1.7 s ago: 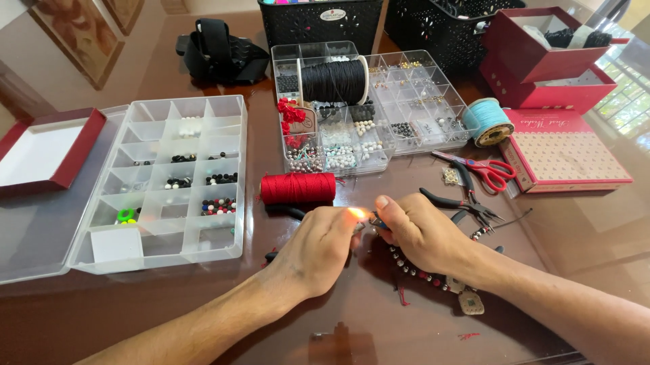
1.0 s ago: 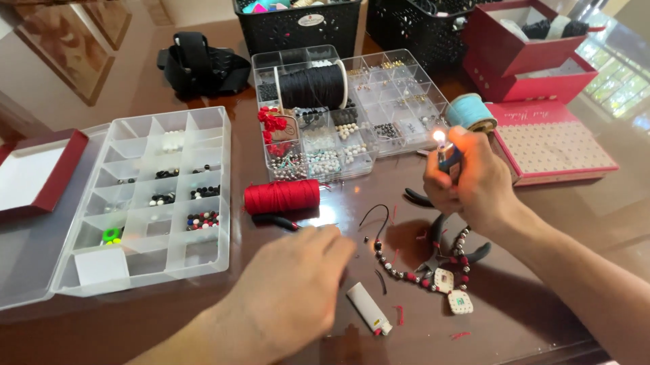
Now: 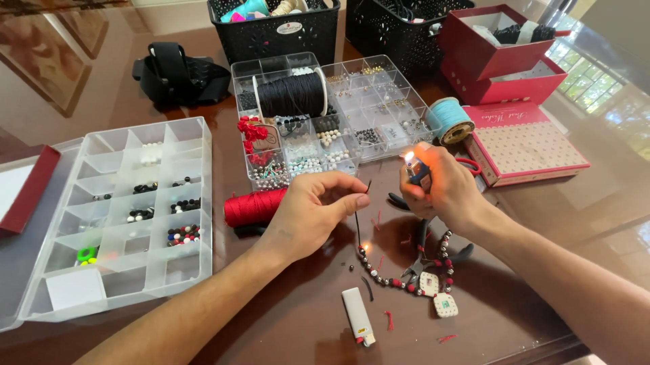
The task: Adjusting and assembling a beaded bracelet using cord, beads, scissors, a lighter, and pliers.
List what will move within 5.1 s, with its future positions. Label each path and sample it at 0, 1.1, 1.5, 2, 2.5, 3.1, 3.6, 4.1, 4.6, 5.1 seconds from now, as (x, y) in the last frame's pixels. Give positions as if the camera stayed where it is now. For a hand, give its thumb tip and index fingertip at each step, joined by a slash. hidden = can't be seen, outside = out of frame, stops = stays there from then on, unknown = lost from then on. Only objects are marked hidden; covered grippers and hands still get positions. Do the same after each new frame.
blue lighter: (418, 173) (402, 191) (398, 193) (402, 192) (398, 224) stops
beaded bracelet with black cord and square charms: (414, 286) (410, 285) (409, 285) (408, 284) (405, 282) (408, 273) (401, 269) (402, 270) stops
left hand: (369, 200)/(369, 198) (361, 191)/(362, 200) (360, 192)/(362, 202) (361, 193)/(362, 203) (354, 187)/(355, 197) (380, 213)/(387, 220) (370, 202)/(371, 213) (373, 205)/(375, 214) stops
right hand: (416, 152)/(423, 192) (397, 179)/(412, 200) (398, 178)/(411, 201) (411, 202)/(403, 183) (393, 217)/(397, 194) (428, 168)/(427, 158) (411, 190)/(402, 176) (398, 207)/(395, 193) (392, 207)/(389, 197) (405, 199)/(403, 193)

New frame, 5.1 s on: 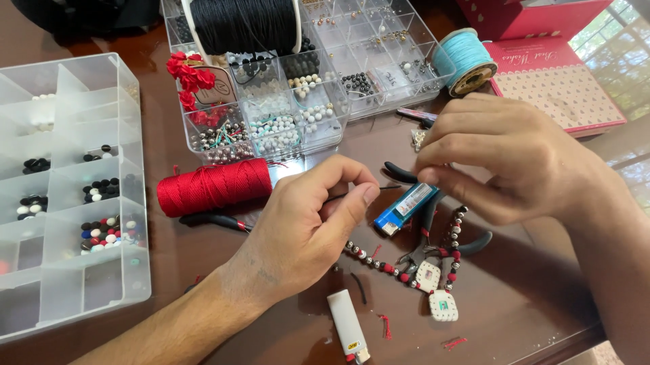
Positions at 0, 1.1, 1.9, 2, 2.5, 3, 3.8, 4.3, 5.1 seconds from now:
blue lighter: (406, 207) (397, 222) (411, 191) (410, 196) stops
beaded bracelet with black cord and square charms: (412, 278) (408, 280) (405, 284) (404, 285) (407, 289) (407, 291) (410, 296) (418, 288) (425, 294)
left hand: (372, 192)/(371, 203) (362, 196)/(364, 207) (362, 194)/(364, 208) (362, 196)/(365, 209) (380, 217)/(379, 213) (377, 215)/(373, 214) (378, 206)/(376, 207) (329, 256)/(333, 261) (376, 226)/(390, 209)
right hand: (418, 182)/(414, 172) (400, 235)/(384, 212) (395, 205)/(384, 172) (393, 204)/(386, 181) (407, 194)/(406, 200) (416, 181)/(413, 191) (392, 200)/(372, 166) (453, 127)/(442, 106) (433, 213)/(422, 209)

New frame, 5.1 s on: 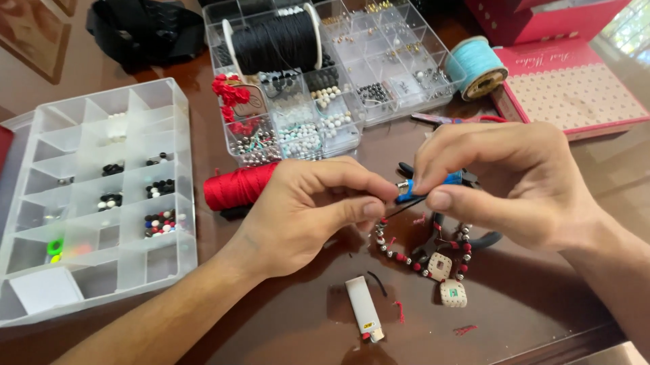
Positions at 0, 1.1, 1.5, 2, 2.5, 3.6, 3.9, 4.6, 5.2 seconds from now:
beaded bracelet with black cord and square charms: (425, 267) (424, 257) (424, 258) (422, 259) (421, 259) (414, 261) (414, 261) (411, 262) (409, 262)
small dark metallic bead: hidden (390, 200) (392, 201) (394, 202) (395, 203) (389, 192) (390, 189) (388, 187) (398, 198)
left hand: (383, 210)/(396, 196) (383, 206)/(391, 189) (385, 207)/(393, 189) (387, 208)/(396, 191) (389, 208)/(399, 192) (382, 194)/(389, 179) (383, 196)/(388, 180) (382, 194)/(383, 179) (381, 199)/(388, 188)
right hand: (431, 197)/(423, 195) (406, 199)/(416, 201) (405, 200)/(418, 202) (409, 200)/(424, 203) (406, 205)/(421, 204) (395, 199)/(402, 191) (396, 196)/(403, 190) (394, 199)/(399, 188) (400, 207)/(398, 194)

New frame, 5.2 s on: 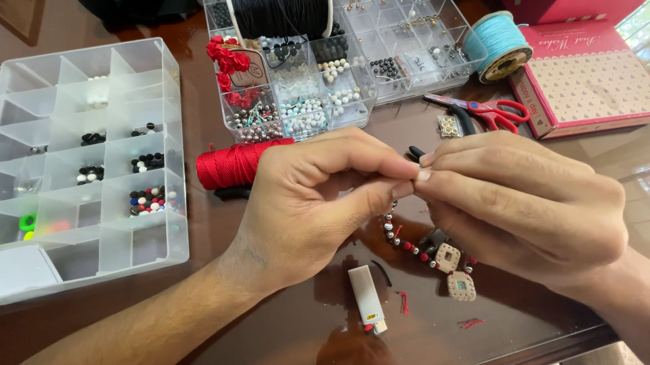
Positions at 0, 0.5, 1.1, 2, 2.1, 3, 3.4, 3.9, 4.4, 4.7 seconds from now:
beaded bracelet with black cord and square charms: (432, 258) (433, 256) (434, 256) (439, 258) (441, 257) (446, 258) (446, 258) (444, 257) (447, 260) (455, 261)
small dark metallic bead: (422, 184) (429, 194) hidden hidden (446, 181) (463, 206) (466, 219) (460, 210) (472, 213) hidden
left hand: (404, 185)/(413, 173) (421, 202)/(428, 184) (418, 203)/(433, 196) (451, 199)/(459, 173) (442, 195)/(448, 161) (457, 224)/(459, 187) (460, 232)/(464, 199) (453, 220)/(455, 195) (463, 225)/(475, 193) (474, 235)/(493, 212)
right hand: (423, 195)/(422, 180) (440, 188)/(433, 178) (432, 195)/(427, 189) (482, 216)/(481, 160) (451, 218)/(480, 164) (464, 239)/(485, 205) (458, 241)/(483, 215) (464, 227)/(479, 206) (485, 213)/(487, 198) (502, 226)/(495, 213)

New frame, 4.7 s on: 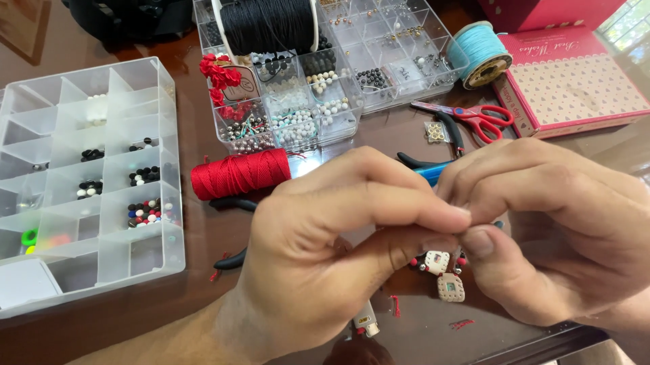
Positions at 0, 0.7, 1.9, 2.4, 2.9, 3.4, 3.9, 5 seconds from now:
beaded bracelet with black cord and square charms: (429, 263) (443, 271) (448, 271) (451, 272) (469, 282) (468, 297) (473, 300) hidden
small dark metallic bead: hidden hidden hidden (460, 236) (478, 251) (475, 256) (505, 257) hidden
left hand: (444, 237)/(458, 215) (449, 246)/(459, 226) (447, 232)/(442, 225) (444, 231)/(453, 216) (470, 259)/(480, 234) (477, 273)/(472, 249) (490, 280)/(487, 240) (461, 254)/(467, 260)
right hand: (472, 228)/(467, 216) (476, 237)/(456, 222) (463, 272)/(459, 213) (450, 261)/(482, 229) (471, 276)/(501, 238) (479, 290)/(488, 245) (529, 262)/(513, 247) (498, 263)/(465, 256)

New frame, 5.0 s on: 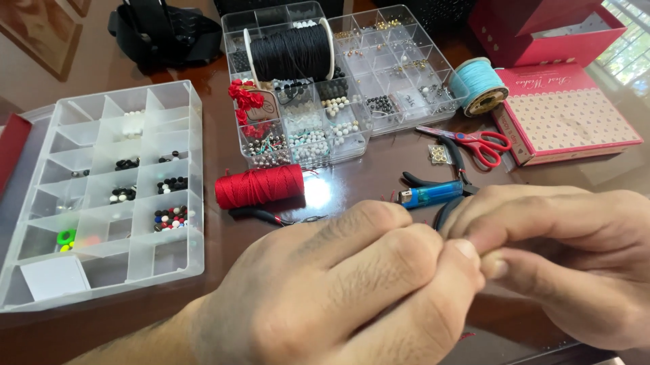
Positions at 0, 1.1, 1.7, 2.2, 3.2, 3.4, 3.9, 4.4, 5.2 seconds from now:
beaded bracelet with black cord and square charms: hidden (474, 292) (477, 306) (466, 310) (471, 294) (473, 294) (464, 291) (456, 312) (464, 301)
left hand: (453, 246)/(459, 252) (474, 278)/(479, 259) (481, 285)/(489, 264) (471, 282)/(472, 279) (457, 262)/(490, 250) (471, 268)/(493, 252) (470, 267)/(482, 251) (468, 282)/(473, 266) (443, 232)/(444, 281)
right hand: (488, 264)/(461, 259) (487, 287)/(474, 261) (489, 324)/(483, 272) (465, 330)/(473, 274) (496, 277)/(492, 253) (494, 278)/(490, 259) (497, 286)/(483, 260) (490, 318)/(474, 268) (473, 285)/(459, 250)

